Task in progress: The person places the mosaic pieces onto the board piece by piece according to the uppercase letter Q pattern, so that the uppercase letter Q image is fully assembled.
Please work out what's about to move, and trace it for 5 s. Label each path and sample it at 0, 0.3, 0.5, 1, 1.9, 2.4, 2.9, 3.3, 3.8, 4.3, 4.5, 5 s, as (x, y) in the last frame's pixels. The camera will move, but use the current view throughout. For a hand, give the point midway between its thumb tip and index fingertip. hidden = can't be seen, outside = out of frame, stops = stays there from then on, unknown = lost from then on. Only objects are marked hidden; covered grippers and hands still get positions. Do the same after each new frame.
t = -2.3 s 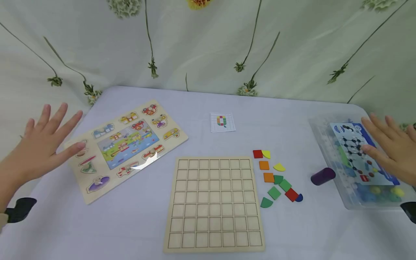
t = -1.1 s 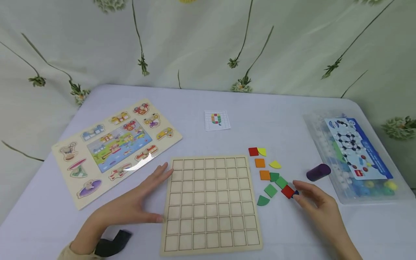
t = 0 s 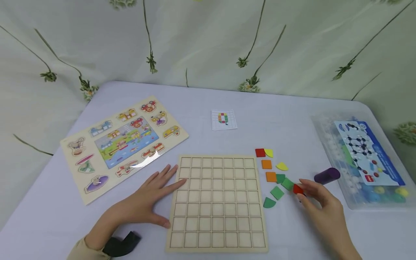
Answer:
red square tile: (298, 190) (266, 174) (233, 172) (219, 170) stops
red square tile: (260, 152) (260, 152) (260, 152) (260, 152) (260, 152) (260, 152) (260, 152) (260, 153) (259, 150) (258, 147) (257, 146) (229, 185)
right hand: (288, 185) (258, 173) (226, 169) (209, 170) (208, 173) (240, 150) (253, 152) (252, 152) (249, 150) (248, 148) (246, 148) (219, 187)

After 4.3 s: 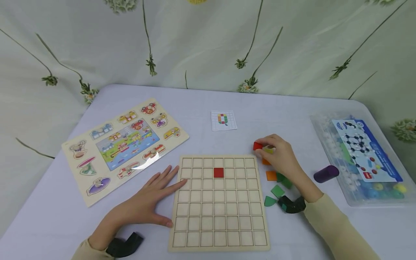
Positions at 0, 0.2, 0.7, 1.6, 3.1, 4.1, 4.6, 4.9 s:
red square tile: (257, 147) (256, 146) (230, 185) (220, 208) stops
green quarter-circle tile: (270, 201) (270, 201) (270, 201) (270, 201) (269, 202) (232, 205) stops
right hand: (248, 147) (246, 147) (220, 186) (208, 208) (258, 202) (221, 206) (219, 209) (219, 210)

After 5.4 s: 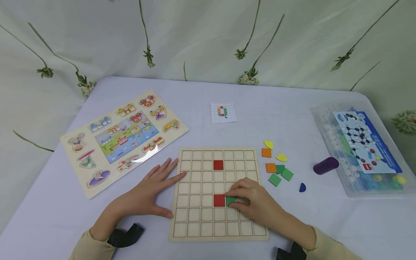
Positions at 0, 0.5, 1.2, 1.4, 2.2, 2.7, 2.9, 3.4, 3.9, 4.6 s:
orange square tile: (271, 168) (271, 168) (268, 168) (267, 167) (209, 184) (207, 187) stops
right hand: (221, 199) (266, 166) (258, 169) (256, 167) (197, 185) (195, 189) (195, 190) (220, 170) (259, 152) (255, 150)

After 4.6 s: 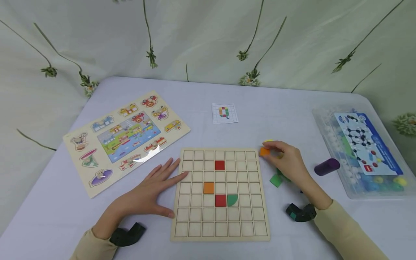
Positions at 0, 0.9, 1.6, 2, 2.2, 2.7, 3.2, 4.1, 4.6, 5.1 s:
orange square tile: (265, 152) (212, 169) (209, 176) stops
yellow quarter-circle tile: (282, 158) (282, 158) (282, 158) (282, 158) (282, 158) (282, 158) (283, 158) (277, 148) (251, 151) (243, 155)
right hand: (256, 151) (202, 169) (197, 175) (198, 173) (211, 164) (272, 153) (275, 157) (268, 146) (241, 149) (232, 155)

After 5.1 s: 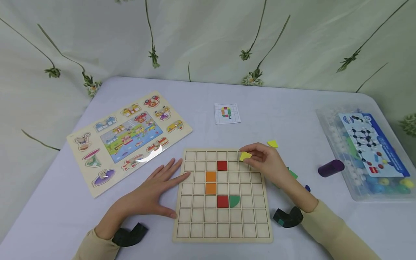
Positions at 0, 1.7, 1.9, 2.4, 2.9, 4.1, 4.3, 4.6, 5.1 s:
yellow quarter-circle tile: (245, 156) (233, 165) stops
yellow quarter-circle tile: (273, 144) (273, 144) (273, 144) (273, 144) hidden (268, 145) (254, 148) (232, 154) (212, 161)
right hand: (234, 156) (225, 162) (225, 164) (225, 162) (254, 139) (259, 143) (245, 145) (225, 151) (205, 157)

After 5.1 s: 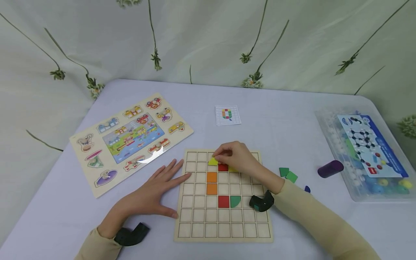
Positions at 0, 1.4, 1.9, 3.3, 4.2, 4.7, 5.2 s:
green quarter-circle tile: (284, 171) (284, 171) (284, 171) (246, 177) (211, 198) (213, 201) (211, 202)
right hand: (206, 158) (260, 156) (276, 170) (238, 175) (201, 194) (202, 198) (202, 200)

